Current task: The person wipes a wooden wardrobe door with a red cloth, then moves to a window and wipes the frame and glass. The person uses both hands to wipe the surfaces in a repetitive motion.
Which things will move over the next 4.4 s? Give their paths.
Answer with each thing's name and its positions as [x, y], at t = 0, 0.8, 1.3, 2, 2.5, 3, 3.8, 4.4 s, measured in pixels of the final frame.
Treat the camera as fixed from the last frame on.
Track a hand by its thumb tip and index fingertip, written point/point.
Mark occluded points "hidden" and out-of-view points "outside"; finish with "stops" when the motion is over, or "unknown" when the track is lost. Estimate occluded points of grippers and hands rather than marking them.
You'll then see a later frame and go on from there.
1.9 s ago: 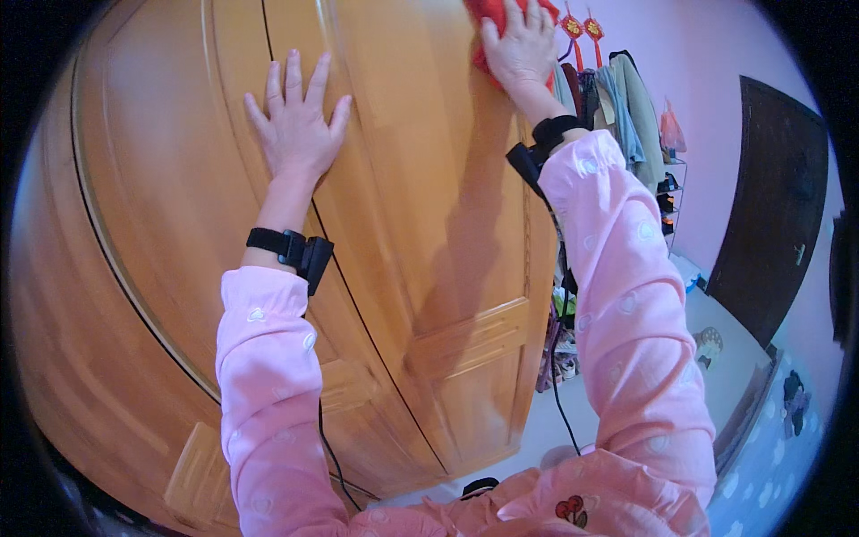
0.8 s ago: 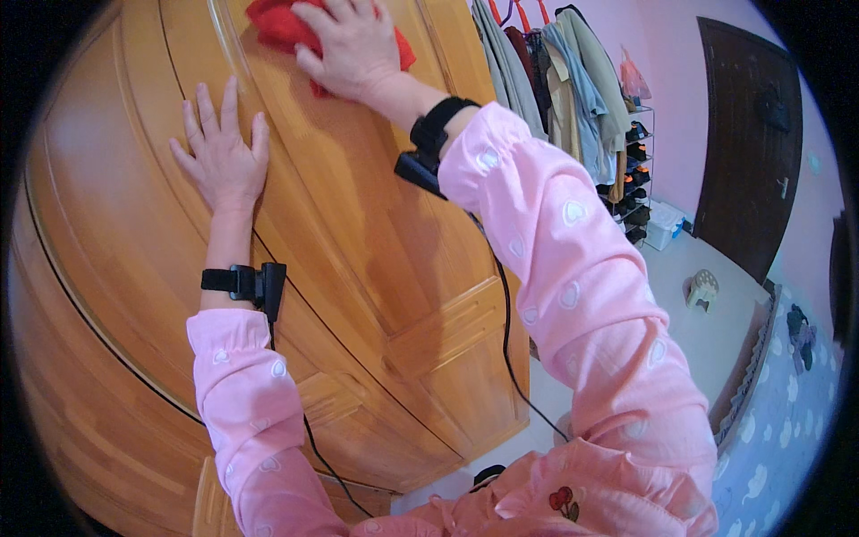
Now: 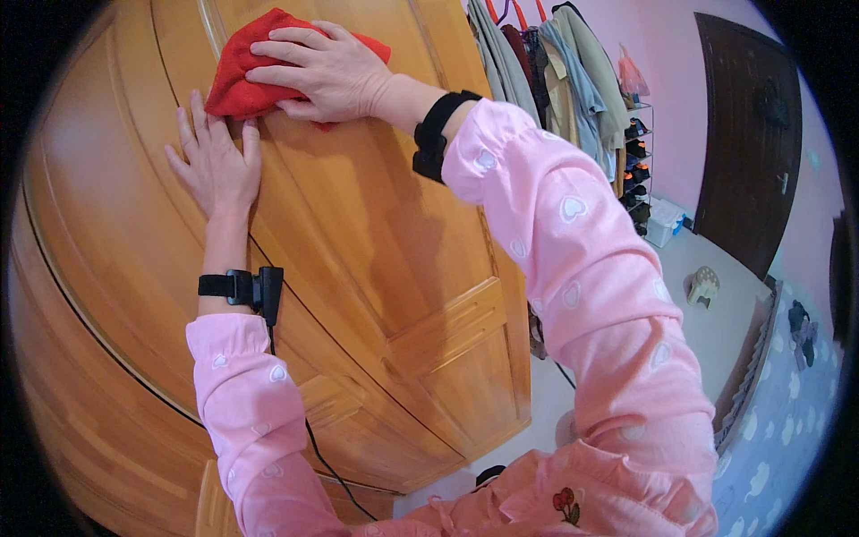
red cloth: [285, 64] [314, 73] [331, 37] [349, 25] [280, 43] [251, 72] [186, 122] [113, 213]
right hand: [279, 106]/[251, 80] [328, 95]/[288, 83] [335, 57]/[309, 22] [352, 43]/[333, 4] [240, 54]/[238, 16] [201, 111]/[186, 68] [214, 79]/[206, 55] [149, 204]/[130, 166]

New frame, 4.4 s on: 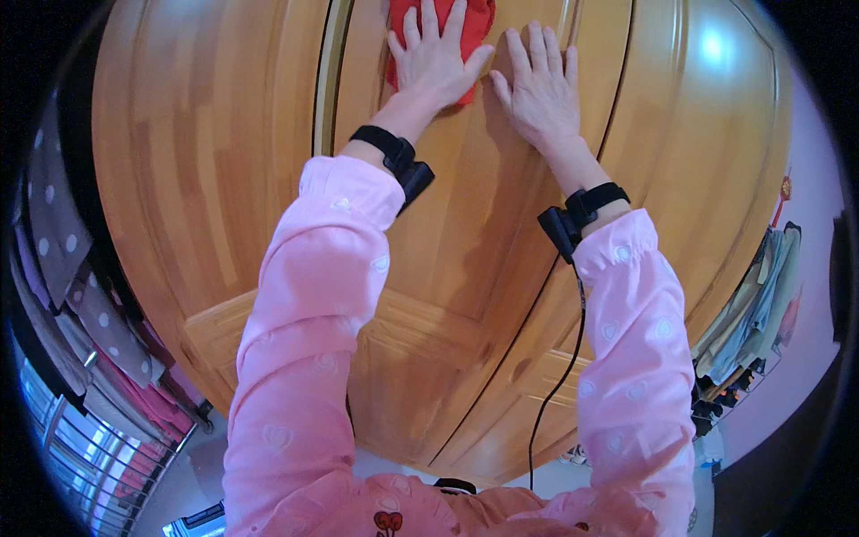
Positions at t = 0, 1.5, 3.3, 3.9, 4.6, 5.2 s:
red cloth: [443, 35] [391, 109] [578, 177] [557, 226] [595, 271] [632, 220]
left hand: [479, 48]/[453, 3] [407, 108]/[392, 60] [603, 196]/[636, 158] [578, 244]/[618, 212] [585, 306]/[625, 291] [628, 251]/[665, 227]
right hand: [492, 70]/[509, 29] [474, 98]/[461, 59] [652, 135]/[661, 99] [650, 187]/[662, 153] [648, 249]/[664, 217] [646, 275]/[664, 246]

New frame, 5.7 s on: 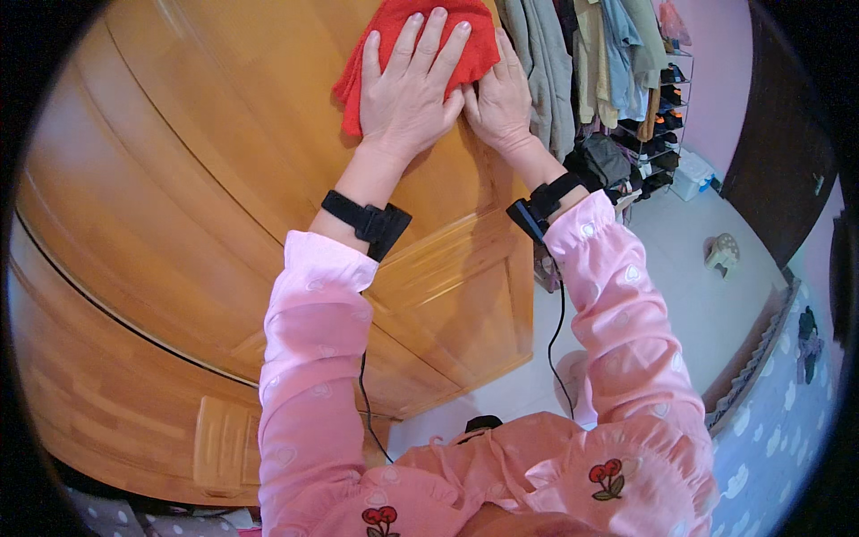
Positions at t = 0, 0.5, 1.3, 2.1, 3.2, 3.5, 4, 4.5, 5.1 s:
red cloth: [416, 56] [398, 37] outside [189, 134] [150, 245] [143, 244] [163, 267] [292, 313] [398, 258]
left hand: [457, 84]/[470, 27] [426, 72]/[447, 14] outside [210, 132]/[161, 105] [175, 241]/[135, 233] [183, 241]/[139, 237] [165, 295]/[140, 284] [173, 296]/[141, 284] [301, 310]/[250, 305]
right hand: [460, 76]/[470, 34] [445, 83]/[462, 37] [442, 86]/[454, 37] [454, 76]/[453, 32] [243, 192]/[205, 163] [171, 314]/[142, 290] [182, 294]/[143, 279] [321, 328]/[293, 327] [404, 289]/[389, 267]

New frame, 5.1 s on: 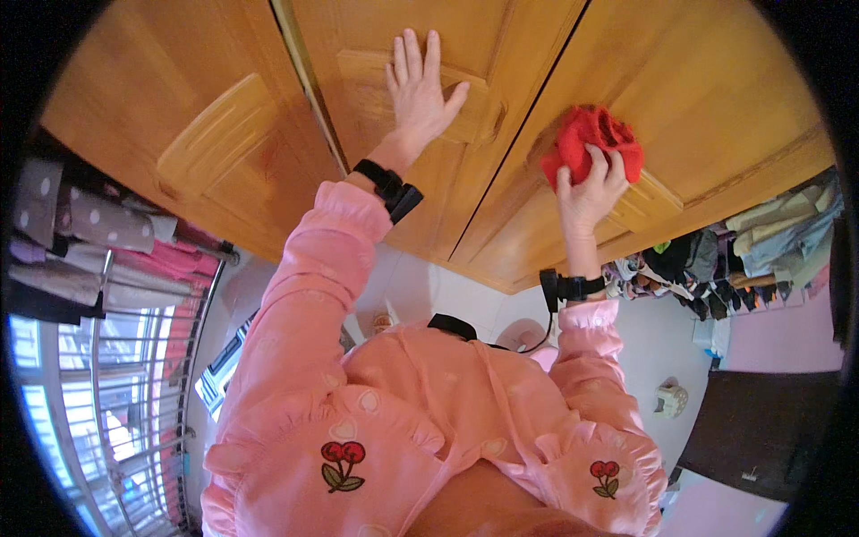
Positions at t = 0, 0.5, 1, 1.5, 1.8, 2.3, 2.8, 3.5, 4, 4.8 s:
red cloth: [593, 148] [506, 107] [635, 185] [569, 137] [554, 123] [547, 111] [554, 112] [500, 82] outside outside
left hand: [465, 85]/[431, 34] [452, 92]/[427, 41] [448, 94]/[420, 46] [454, 93]/[428, 46] [455, 85]/[431, 42] [457, 91]/[424, 37] [467, 101]/[437, 45] [460, 113]/[469, 79] [386, 33]/outside [330, 21]/outside
right hand: [564, 167]/[584, 145] [503, 147]/[505, 115] [613, 191]/[646, 184] [548, 141]/[571, 120] [530, 129]/[548, 105] [522, 123]/[536, 99] [535, 129]/[547, 108] [491, 115]/[488, 84] [432, 8]/outside outside

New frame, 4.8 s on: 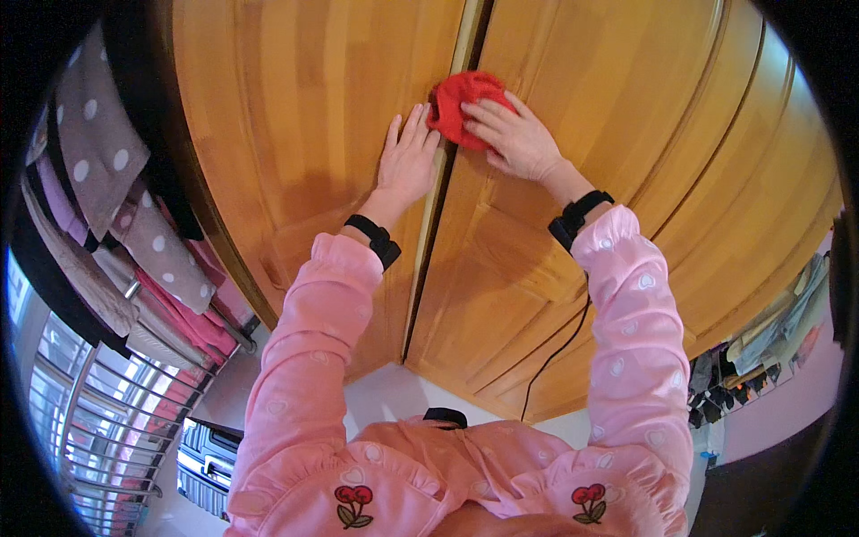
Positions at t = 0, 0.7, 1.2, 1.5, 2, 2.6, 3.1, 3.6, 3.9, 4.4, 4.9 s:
red cloth: [470, 107] [480, 180] [479, 211] [480, 211] [476, 211] [469, 208] [435, 180] [425, 178] [426, 179] [424, 180] [419, 183]
wooden wardrobe door with red scribble: [309, 134] [311, 171] [317, 138] [328, 103] [360, 101] [353, 49] stops
wooden wardrobe door with metal hinges: [208, 215] [208, 215] [208, 215] [208, 215] [208, 215] [208, 215] [208, 215] [218, 182] [230, 195] [254, 155] [268, 119]
left hand: [427, 157]/[436, 124] [436, 179]/[440, 157] [364, 180]/[367, 144] [353, 173]/[363, 136] [371, 155]/[371, 120] [303, 193]/[290, 169] [220, 188]/[193, 186] [195, 195]/[191, 206] [208, 189]/[197, 194] [266, 170]/[253, 168] [310, 150]/[299, 139]
right hand: [491, 153]/[470, 123] [486, 219]/[473, 195] [494, 246]/[477, 222] [495, 246]/[479, 222] [492, 245]/[475, 223] [474, 244]/[466, 218] [441, 213]/[431, 190] [432, 212]/[420, 189] [431, 211]/[420, 188] [430, 216]/[419, 191] [429, 219]/[416, 195]

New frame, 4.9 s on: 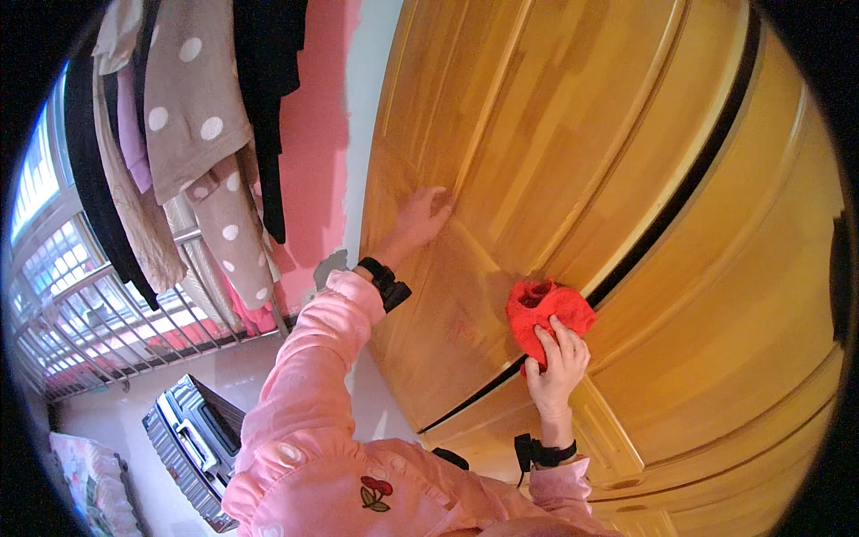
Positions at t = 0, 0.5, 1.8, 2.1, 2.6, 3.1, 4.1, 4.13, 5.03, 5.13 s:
red cloth: [548, 317] [611, 235] [631, 99] [542, 51] [615, 34] [643, 65] [695, 113] [693, 117] [576, 207] [571, 197]
wooden wardrobe door with metal hinges: [419, 154] [458, 59] stops
left hand: [446, 208]/[440, 189] [563, 304]/[575, 269] [640, 153]/[656, 99] [572, 71]/[545, 30] [624, 54]/[633, 15] [666, 104]/[676, 61] [710, 126]/[736, 89] [707, 130]/[733, 91] [578, 252]/[599, 217] [573, 242]/[594, 206]
right hand: [537, 358]/[539, 330] [572, 278]/[595, 246] [582, 290]/[588, 272] [571, 286]/[573, 266] [577, 237]/[584, 211] [572, 240]/[576, 225] [579, 261]/[583, 245] [578, 264]/[582, 248] [574, 319]/[578, 308] [572, 319]/[575, 307]

